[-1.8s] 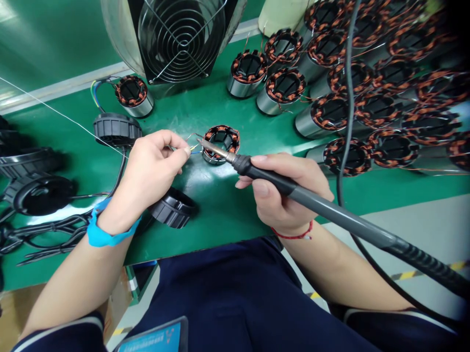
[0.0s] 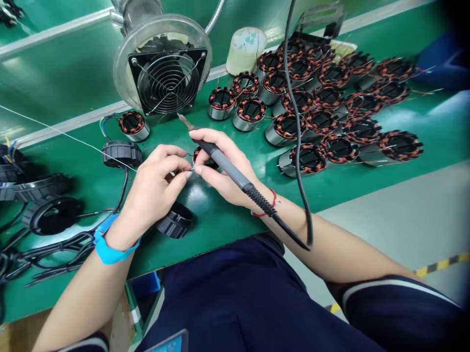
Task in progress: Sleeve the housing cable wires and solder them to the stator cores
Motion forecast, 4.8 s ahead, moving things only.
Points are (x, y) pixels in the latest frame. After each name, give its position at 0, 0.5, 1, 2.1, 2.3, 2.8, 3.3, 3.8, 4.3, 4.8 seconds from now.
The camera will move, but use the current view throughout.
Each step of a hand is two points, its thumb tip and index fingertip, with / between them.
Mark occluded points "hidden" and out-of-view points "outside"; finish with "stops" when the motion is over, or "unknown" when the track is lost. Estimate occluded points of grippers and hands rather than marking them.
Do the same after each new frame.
soldering iron: (226, 166) (218, 159) (260, 185) (268, 200) (269, 200) (271, 202) (232, 151) (221, 168) (210, 164) (215, 166)
copper-wound stator core: (203, 159) (198, 158) (201, 158) (201, 158) (201, 158) (201, 158) (201, 158) (197, 159) (198, 164) (200, 171)
black housing with cable: (174, 221) (172, 215) (173, 215) (172, 216) (172, 216) (171, 215) (172, 216) (172, 217) (160, 205) (159, 201)
left hand: (188, 172)/(192, 173) (179, 167)/(184, 171) (179, 169)/(181, 175) (181, 171)/(181, 176) (182, 171)/(180, 175) (182, 170)/(181, 174) (181, 169)/(182, 172) (181, 169)/(181, 175) (169, 173)/(165, 175) (177, 165)/(170, 171)
right hand: (200, 165)/(188, 137) (197, 158)/(183, 134) (222, 178)/(212, 156) (232, 196)/(227, 182) (230, 196)/(229, 182) (232, 195)/(229, 179) (206, 153)/(191, 136) (200, 168)/(189, 146) (195, 173)/(181, 149) (198, 176)/(185, 147)

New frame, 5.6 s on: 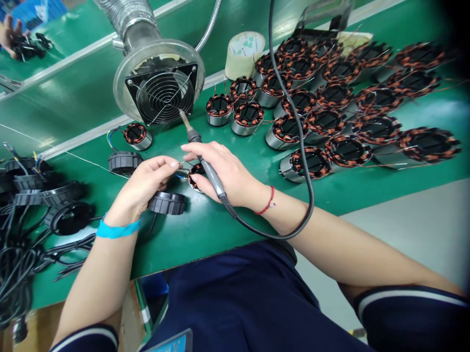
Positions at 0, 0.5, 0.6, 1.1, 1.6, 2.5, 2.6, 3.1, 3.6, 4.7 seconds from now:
soldering iron: (209, 172) (207, 172) (209, 171) (210, 176) (213, 176) (211, 171) (212, 171) (209, 174) (211, 176) (223, 163)
copper-wound stator core: (198, 177) (196, 177) (197, 178) (200, 185) (200, 186) (197, 180) (197, 180) (193, 179) (195, 178) (159, 167)
black housing with cable: (167, 202) (169, 198) (169, 199) (173, 206) (175, 206) (166, 203) (163, 202) (165, 202) (166, 206) (137, 183)
left hand: (183, 166)/(179, 170) (184, 162)/(181, 166) (182, 162)/(179, 168) (183, 175)/(177, 178) (185, 174)/(183, 179) (180, 164)/(180, 169) (176, 169)/(173, 172) (186, 176)/(178, 182) (186, 176)/(178, 185) (133, 154)/(132, 147)
right hand: (197, 177)/(180, 151) (196, 173)/(179, 153) (197, 169)/(181, 150) (195, 170)/(183, 153) (196, 174)/(184, 159) (204, 167)/(185, 146) (203, 168)/(185, 147) (200, 171)/(181, 154) (196, 179)/(180, 155) (206, 163)/(194, 138)

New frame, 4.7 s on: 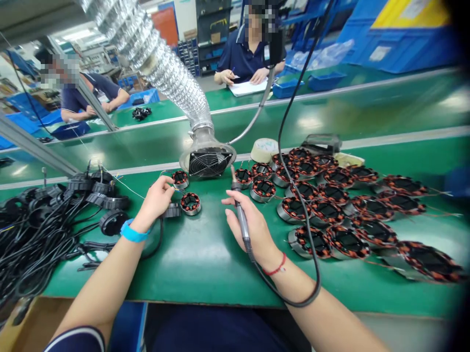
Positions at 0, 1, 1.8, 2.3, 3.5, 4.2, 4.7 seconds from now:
soldering iron: (242, 217) (235, 224) (237, 225) (240, 221) (242, 230) (242, 223) (242, 224)
copper-wound stator core: (190, 203) (183, 145) (115, 165) stops
black housing with cable: (171, 210) (167, 173) (181, 158) (179, 157) (97, 166) stops
copper-wound stator core: (180, 180) (179, 140) (121, 156) stops
black housing with cable: hidden hidden (176, 147) (171, 148) (107, 160) stops
black housing with cable: hidden hidden hidden hidden (121, 197) (118, 201) (149, 222)
black housing with cable: hidden hidden hidden hidden (129, 210) (128, 211) (140, 252)
left hand: (178, 189)/(177, 183) (180, 150)/(177, 151) (167, 192)/(151, 192) (152, 193)/(147, 182) (140, 269)/(131, 283) (124, 222)/(114, 213) (135, 249)/(145, 238)
right hand: (229, 213)/(226, 194) (227, 215)/(220, 199) (226, 215)/(220, 201) (229, 212)/(224, 197) (225, 220)/(220, 205) stops

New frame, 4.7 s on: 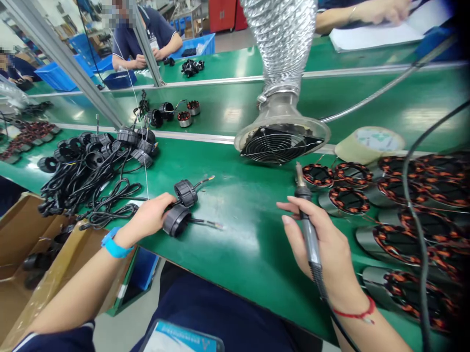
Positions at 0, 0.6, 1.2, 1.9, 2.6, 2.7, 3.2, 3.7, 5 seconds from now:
soldering iron: (309, 235) (308, 236) (365, 248) (302, 189) (276, 229) (296, 235) (275, 213) (272, 221) (286, 221)
black housing with cable: (186, 193) (184, 194) (187, 191) (187, 209) (192, 224) stops
black housing with cable: (176, 220) (170, 239) stops
copper-wound stator core: (317, 177) (317, 177) (317, 177) (306, 177) (282, 193) (278, 195) (261, 207) (256, 211) (272, 208)
left hand: (169, 212)/(178, 205) (102, 194)/(98, 190) (178, 183)/(172, 198) (205, 184)/(204, 190) (245, 219)/(235, 225) (237, 222)/(230, 228) (249, 190)/(236, 194) (256, 196)/(242, 201) (230, 228)/(233, 228)
right hand: (284, 219)/(286, 199) (281, 218)/(283, 198) (331, 217)/(335, 192) (290, 185)/(305, 169) (250, 210)/(259, 194) (267, 212)/(282, 197) (253, 214)/(265, 189) (251, 224)/(261, 195) (263, 220)/(275, 189)

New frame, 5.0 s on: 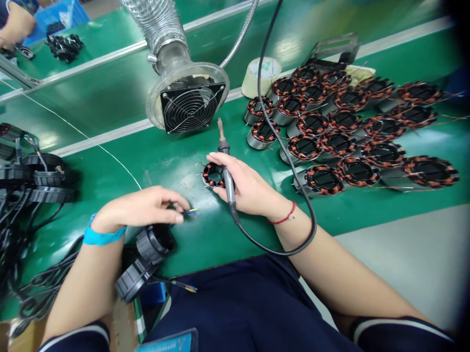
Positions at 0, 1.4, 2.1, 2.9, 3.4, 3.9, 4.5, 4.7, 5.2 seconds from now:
soldering iron: (228, 181) (226, 186) (251, 179) (268, 197) (268, 198) (269, 198) (264, 195) (259, 190) (225, 178)
black housing with cable: (155, 242) (180, 223) (175, 206) stops
left hand: (188, 219)/(193, 214) (191, 193)/(185, 212) (194, 175)/(191, 179) (192, 171)/(193, 175) stops
right hand: (213, 190)/(206, 157) (193, 193)/(202, 155) (227, 169)/(226, 142) (237, 188)/(236, 178) (237, 188)/(235, 179) (239, 189)/(237, 180) (233, 191)/(234, 172) (231, 180)/(224, 158) (207, 177)/(199, 155)

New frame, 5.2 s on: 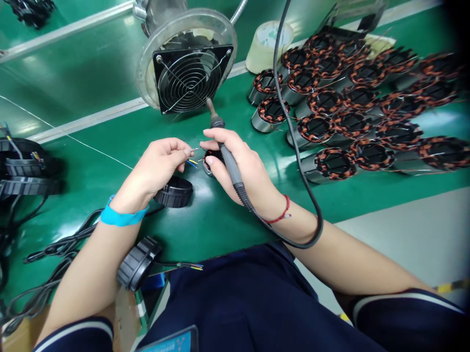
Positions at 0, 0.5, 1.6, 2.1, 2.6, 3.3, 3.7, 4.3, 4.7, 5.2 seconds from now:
soldering iron: (230, 163) (221, 166) (223, 155) (289, 196) (287, 202) (285, 203) (286, 203) (281, 184) (237, 175) (216, 178)
copper-wound stator core: (214, 161) (209, 161) (212, 162) (221, 164) (221, 164) (221, 164) (221, 164) (221, 164) (217, 164) (208, 169)
left hand: (193, 153)/(192, 159) (191, 152)/(183, 155) (189, 160)/(191, 165) (193, 162)/(191, 170) (193, 162)/(191, 169) stops
right hand: (210, 162)/(201, 137) (201, 162)/(193, 137) (207, 154)/(198, 130) (251, 184)/(251, 164) (248, 193)/(242, 178) (247, 195)/(244, 179) (247, 194)/(245, 181) (243, 167)/(234, 146) (211, 169)/(204, 141) (201, 168)/(194, 147)

